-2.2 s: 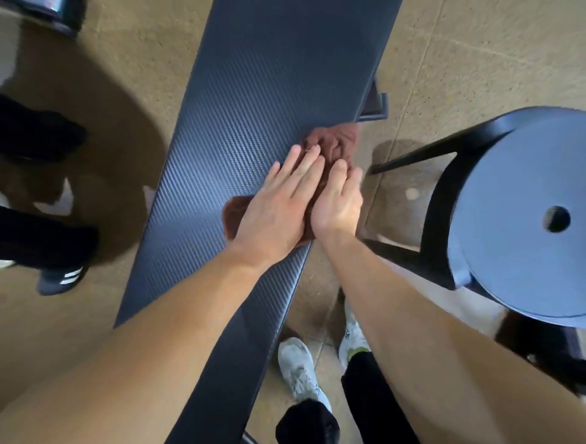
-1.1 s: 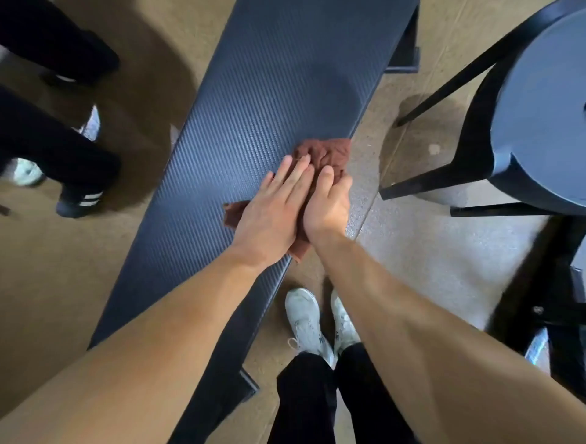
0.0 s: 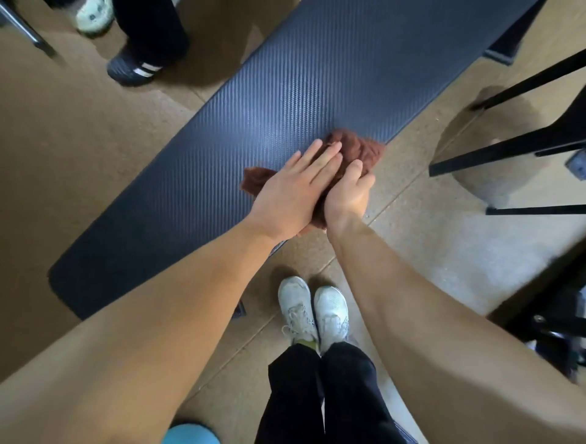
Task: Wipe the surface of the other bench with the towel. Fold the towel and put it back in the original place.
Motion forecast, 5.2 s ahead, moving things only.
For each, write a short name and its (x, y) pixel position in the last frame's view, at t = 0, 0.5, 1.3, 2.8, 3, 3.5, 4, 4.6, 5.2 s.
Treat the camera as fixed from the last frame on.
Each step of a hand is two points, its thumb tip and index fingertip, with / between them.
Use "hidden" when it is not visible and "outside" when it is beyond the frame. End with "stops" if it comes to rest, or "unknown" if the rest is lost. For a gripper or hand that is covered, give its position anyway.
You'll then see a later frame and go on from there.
brown towel: (328, 174) (309, 198) (201, 298) (152, 380) (169, 420) hidden hidden hidden hidden
left hand: (314, 198)/(333, 153) (297, 213)/(311, 176) (188, 326)/(196, 288) (156, 396)/(147, 385) outside unknown
right hand: (358, 164)/(353, 174) (338, 181)/(330, 186) (224, 291)/(229, 287) (159, 386)/(170, 369) (185, 394)/(199, 401) unknown

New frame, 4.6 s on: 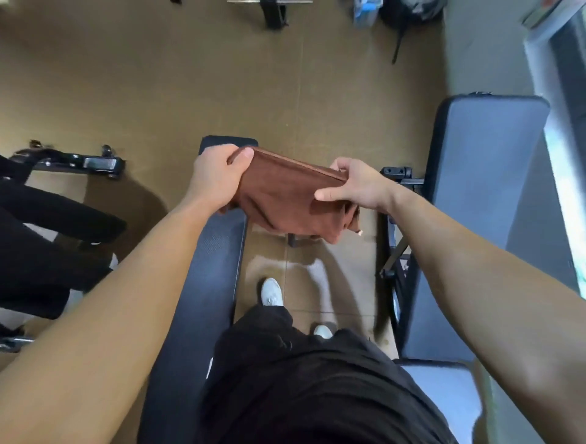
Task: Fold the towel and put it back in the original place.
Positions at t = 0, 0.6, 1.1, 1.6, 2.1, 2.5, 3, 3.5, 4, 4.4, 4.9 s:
brown towel: (288, 194) (342, 151) (333, 140) (366, 155) (337, 168) (349, 170) (340, 164) (346, 160) (388, 118) (369, 133) (343, 129)
left hand: (248, 149)/(236, 172) (335, 142)/(336, 134) (330, 123)/(326, 134) (335, 139)/(338, 136) (333, 153)/(331, 140) (328, 137)/(334, 141) (330, 150)/(338, 138) (326, 187)/(311, 185) (384, 139)/(384, 128) (340, 144)/(330, 132) (298, 141)/(301, 135)
right hand: (317, 192)/(331, 185) (332, 135)/(333, 136) (397, 147)/(399, 153) (353, 135)/(353, 136) (349, 142)/(350, 135) (343, 170)/(331, 136) (355, 147)/(338, 132) (376, 118)/(369, 103) (397, 96)/(399, 75) (414, 109)/(407, 92) (392, 131)/(379, 123)

